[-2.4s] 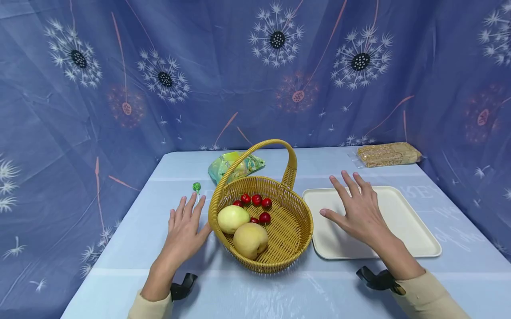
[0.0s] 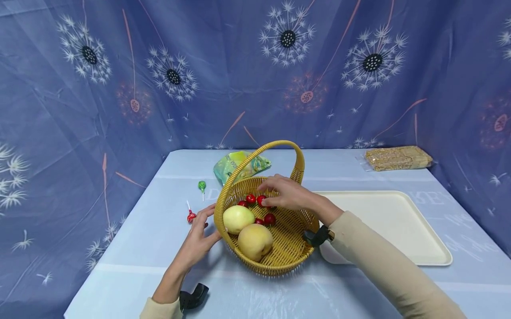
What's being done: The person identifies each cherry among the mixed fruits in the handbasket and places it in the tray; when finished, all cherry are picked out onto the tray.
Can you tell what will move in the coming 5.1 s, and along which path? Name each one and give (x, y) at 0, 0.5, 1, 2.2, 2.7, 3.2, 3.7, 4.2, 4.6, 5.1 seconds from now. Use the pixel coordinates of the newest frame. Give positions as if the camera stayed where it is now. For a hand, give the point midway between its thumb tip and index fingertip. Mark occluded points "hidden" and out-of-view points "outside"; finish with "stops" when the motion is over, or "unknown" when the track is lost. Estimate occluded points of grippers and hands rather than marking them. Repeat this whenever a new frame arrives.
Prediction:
dark red cherry: (270, 219) (270, 219) hidden (267, 213) (274, 197) (299, 186) (327, 195) (334, 209) (335, 213) (334, 213)
right hand: (259, 198) (259, 208) (265, 219) (266, 216) (271, 201) (298, 190) (327, 197) (336, 210) stops

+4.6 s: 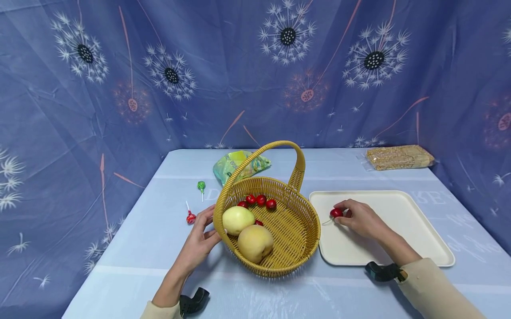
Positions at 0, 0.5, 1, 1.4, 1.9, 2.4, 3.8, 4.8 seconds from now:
right hand: (337, 216) (338, 212) (321, 199) (297, 197) (274, 192) (262, 189) (264, 211) (261, 212)

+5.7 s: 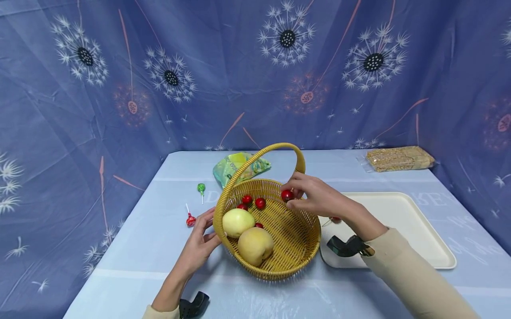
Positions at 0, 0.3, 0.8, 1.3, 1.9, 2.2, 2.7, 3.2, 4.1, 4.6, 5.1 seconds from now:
dark red cherry: (287, 195) (313, 195) (342, 206) (350, 218) (348, 222) stops
right hand: (284, 199) (311, 200) (341, 210) (351, 221) (349, 219) (340, 211) (303, 205) (269, 201) (255, 210) (255, 219) (257, 227)

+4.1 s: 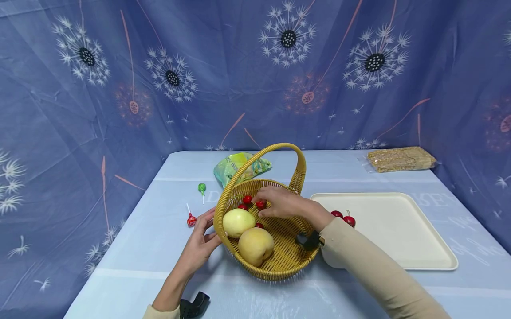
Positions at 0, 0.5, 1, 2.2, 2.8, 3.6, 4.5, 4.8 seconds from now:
dark red cherry: (259, 226) (259, 226) (259, 224) (261, 204) (293, 191) (358, 209) (362, 222) (362, 222)
right hand: (255, 211) (255, 219) (257, 227) (260, 208) (293, 194) (359, 212) (363, 226) (365, 221)

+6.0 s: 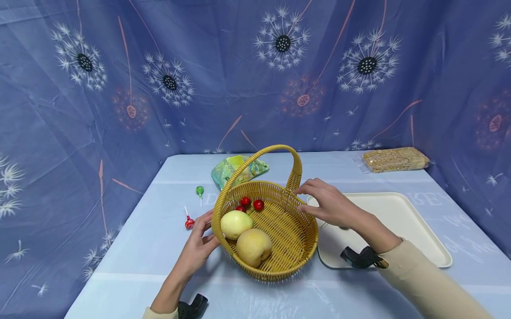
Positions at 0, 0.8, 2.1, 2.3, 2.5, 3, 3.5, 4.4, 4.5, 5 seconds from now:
bright red cherry: (258, 205) (258, 205) (260, 208) (262, 209) (262, 213) (261, 207) (267, 195) (348, 198) (357, 202) (371, 212)
right hand: (296, 203) (258, 199) (256, 214) (257, 215) (260, 216) (258, 212) (266, 198) (347, 201) (355, 204) (370, 214)

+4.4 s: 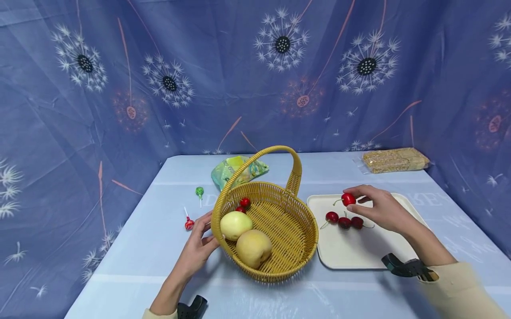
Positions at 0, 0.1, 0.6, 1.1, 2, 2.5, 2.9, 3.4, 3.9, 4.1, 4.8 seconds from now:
bright red cherry: (348, 198) (357, 202) (371, 213) (369, 217) hidden hidden (368, 219) stops
right hand: (347, 201) (355, 205) (370, 215) (369, 220) (357, 210) (315, 206) (281, 204) (254, 201) (246, 206) stops

